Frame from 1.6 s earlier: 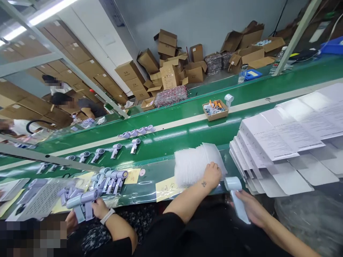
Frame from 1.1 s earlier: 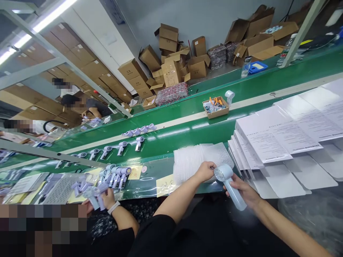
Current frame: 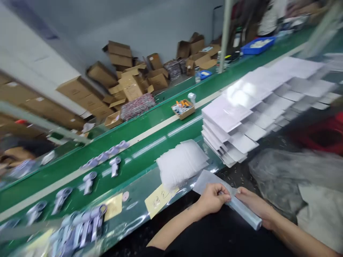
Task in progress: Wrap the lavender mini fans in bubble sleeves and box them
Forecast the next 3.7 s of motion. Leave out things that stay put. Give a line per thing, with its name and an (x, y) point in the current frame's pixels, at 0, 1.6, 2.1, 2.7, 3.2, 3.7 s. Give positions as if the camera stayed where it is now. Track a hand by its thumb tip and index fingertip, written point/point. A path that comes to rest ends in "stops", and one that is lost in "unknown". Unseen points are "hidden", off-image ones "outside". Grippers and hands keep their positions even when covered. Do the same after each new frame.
light blue mini fan: hidden hidden hidden (154, 188) (143, 189) (207, 178)

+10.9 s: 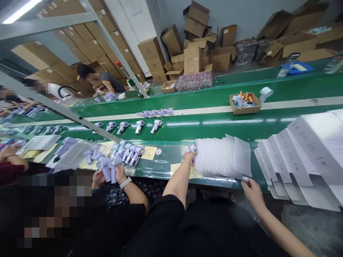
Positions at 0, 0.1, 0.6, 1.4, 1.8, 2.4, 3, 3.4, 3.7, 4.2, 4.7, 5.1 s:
lavender mini fan: (192, 153) (191, 153) (261, 181) (286, 197) (301, 217) (286, 212) (288, 216) (291, 216) (287, 217) (285, 214) (287, 220) (282, 220)
clear bubble sleeve: (242, 157) (242, 157) (242, 157) (253, 159) (247, 157) (257, 170) (254, 159) (250, 165) (244, 165) (251, 173) (250, 183) (247, 183)
right hand: (243, 182)/(243, 180) (243, 186)/(243, 184) (260, 182)/(253, 172) (279, 199)/(266, 182) (298, 222)/(274, 187) (281, 208)/(271, 190) (280, 205)/(276, 190) (285, 204)/(279, 187) (287, 209)/(278, 191) (287, 207)/(279, 191) (284, 206)/(278, 200) (275, 204)/(276, 203)

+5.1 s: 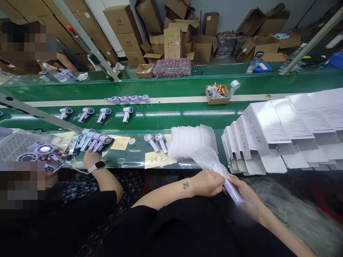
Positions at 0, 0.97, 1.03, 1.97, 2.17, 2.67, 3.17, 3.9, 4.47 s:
lavender mini fan: (229, 186) (234, 178) (232, 171) (168, 134) (166, 109) (187, 103) (188, 104) hidden hidden
lavender mini fan: (161, 142) (161, 142) (161, 142) (161, 142) (161, 142) (160, 138) (158, 135) (211, 164) (228, 162)
clear bubble sleeve: (209, 162) (233, 178) (229, 170) (164, 133) (162, 109) (187, 102) (188, 103) hidden hidden
clear bubble sleeve: hidden hidden hidden hidden hidden hidden hidden (206, 139) (217, 142)
small white product box: hidden hidden hidden (220, 83) (191, 98) (187, 106) (194, 104) stops
left hand: (222, 184)/(221, 184) (217, 165)/(218, 160) (217, 174)/(217, 150) (147, 124)/(150, 125) (148, 105)/(151, 106) (183, 103)/(182, 99) (160, 136)/(158, 139) (204, 149)/(203, 152) (212, 152)/(213, 153)
right hand: (225, 175)/(227, 175) (253, 183)/(262, 187) (249, 180)/(257, 185) (231, 83)/(229, 69) (197, 99)/(198, 84) (187, 104)/(185, 100) (196, 100)/(200, 96) (213, 160)/(210, 160) (226, 160)/(223, 159)

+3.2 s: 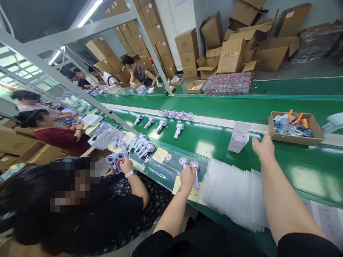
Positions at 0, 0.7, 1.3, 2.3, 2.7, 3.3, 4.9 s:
lavender mini fan: (195, 172) outside outside outside outside outside (241, 129)
clear bubble sleeve: hidden (261, 206) (284, 220) outside outside outside (239, 131)
small white product box: hidden hidden hidden hidden outside outside (232, 145)
left hand: (195, 166)/(193, 168) (257, 223)/(253, 222) (270, 231)/(271, 233) outside outside (236, 234)/(230, 221) (235, 136)/(234, 132)
right hand: (254, 137)/(262, 131) outside/(266, 252) outside outside outside outside (235, 147)/(242, 132)

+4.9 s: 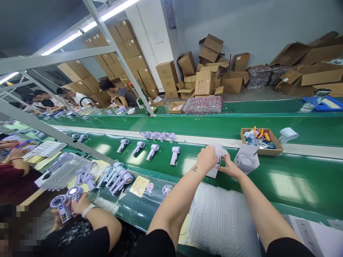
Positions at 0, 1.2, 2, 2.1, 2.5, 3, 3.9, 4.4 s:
lavender mini fan: (167, 191) (171, 197) outside outside outside outside outside outside
clear bubble sleeve: hidden hidden hidden (245, 235) (257, 231) (265, 245) outside outside
small white product box: (214, 166) hidden (225, 167) stops
left hand: (215, 157)/(214, 153) (175, 204)/(171, 205) outside outside outside/(258, 256) outside outside outside

